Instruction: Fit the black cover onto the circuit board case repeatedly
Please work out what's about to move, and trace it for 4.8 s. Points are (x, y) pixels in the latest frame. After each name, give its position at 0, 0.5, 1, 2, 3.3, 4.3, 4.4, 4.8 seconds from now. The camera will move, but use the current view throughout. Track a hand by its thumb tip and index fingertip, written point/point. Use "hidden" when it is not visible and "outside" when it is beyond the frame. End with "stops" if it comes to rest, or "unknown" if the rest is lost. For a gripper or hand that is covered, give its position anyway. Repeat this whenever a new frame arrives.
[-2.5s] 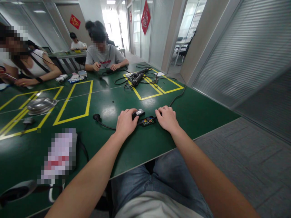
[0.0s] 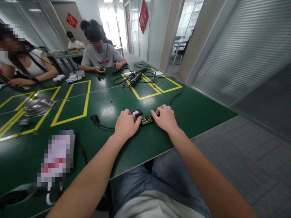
black plastic cover with white label: (136, 114) (136, 113) (137, 113) (146, 119) (138, 114) stops
left hand: (141, 117)/(135, 125) (141, 118)/(135, 126) (136, 117)/(135, 112) (143, 123)/(145, 114) (139, 116)/(136, 119) (141, 119)/(138, 125) stops

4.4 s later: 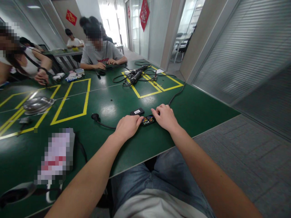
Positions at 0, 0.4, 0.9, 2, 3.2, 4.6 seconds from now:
left hand: (142, 118)/(138, 124) (142, 119)/(138, 124) (143, 120)/(139, 123) (142, 119)/(138, 123) (139, 118)/(138, 122) (135, 116)/(135, 109)

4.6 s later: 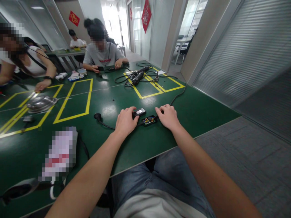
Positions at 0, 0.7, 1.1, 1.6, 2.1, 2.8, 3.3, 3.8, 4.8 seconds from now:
black plastic cover with white label: (139, 113) (147, 119) (148, 119) (138, 113) (140, 113) (140, 113) (141, 113) (141, 113) (146, 113)
left hand: (136, 116)/(136, 109) (146, 124)/(148, 116) (146, 123)/(148, 114) (135, 115)/(134, 109) (141, 119)/(139, 121) (142, 122)/(140, 122) (140, 121)/(140, 121) (139, 122)/(140, 122) (143, 117)/(145, 110)
right hand: (155, 108)/(157, 115) (150, 111)/(155, 116) (152, 110)/(154, 116) (155, 108)/(155, 116) (153, 109)/(156, 115) (152, 110)/(156, 117) (157, 109)/(156, 116) (156, 111)/(157, 118) (157, 108)/(157, 114)

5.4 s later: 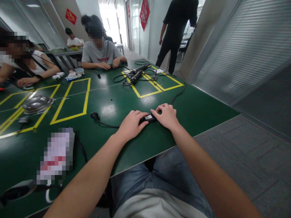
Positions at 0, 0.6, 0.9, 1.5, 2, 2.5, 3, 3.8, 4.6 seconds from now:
black plastic cover with white label: (147, 118) (148, 117) (138, 113) stops
left hand: (146, 122)/(148, 115) (146, 120)/(145, 108) (137, 115)/(134, 114) (142, 119)/(139, 123) (142, 121)/(140, 124) (142, 120)/(140, 122) (140, 119)/(140, 121) (139, 121)/(140, 121) (138, 116)/(138, 111)

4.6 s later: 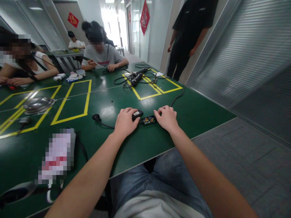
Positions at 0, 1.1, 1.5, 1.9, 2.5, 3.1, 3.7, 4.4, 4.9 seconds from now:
black plastic cover with white label: (136, 114) (149, 117) (148, 118) (146, 120) (145, 118) (136, 113) (137, 112) (137, 112) (146, 119)
left hand: (138, 118)/(138, 113) (147, 121)/(149, 116) (147, 123)/(149, 118) (144, 123)/(146, 119) (143, 120)/(145, 114) (141, 122)/(138, 121) (134, 120)/(138, 119) (135, 116)/(137, 110) (144, 123)/(148, 119)
right hand: (154, 111)/(156, 117) (157, 109)/(154, 115) (157, 108)/(154, 116) (150, 113)/(154, 119) (152, 112)/(154, 118) (147, 115)/(154, 119) (154, 112)/(154, 117) (155, 111)/(155, 117) (149, 113)/(153, 117)

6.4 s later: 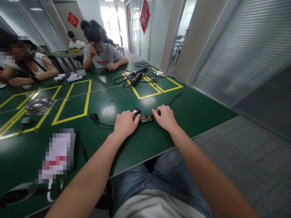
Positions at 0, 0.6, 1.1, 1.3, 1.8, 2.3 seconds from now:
black plastic cover with white label: (135, 112) (137, 111) (145, 118) (145, 118) (145, 118) (136, 112)
left hand: (139, 115)/(135, 123) (135, 114)/(135, 108) (144, 122)/(146, 117) (143, 123)/(145, 115) (143, 122)/(144, 116) (134, 114)/(133, 116)

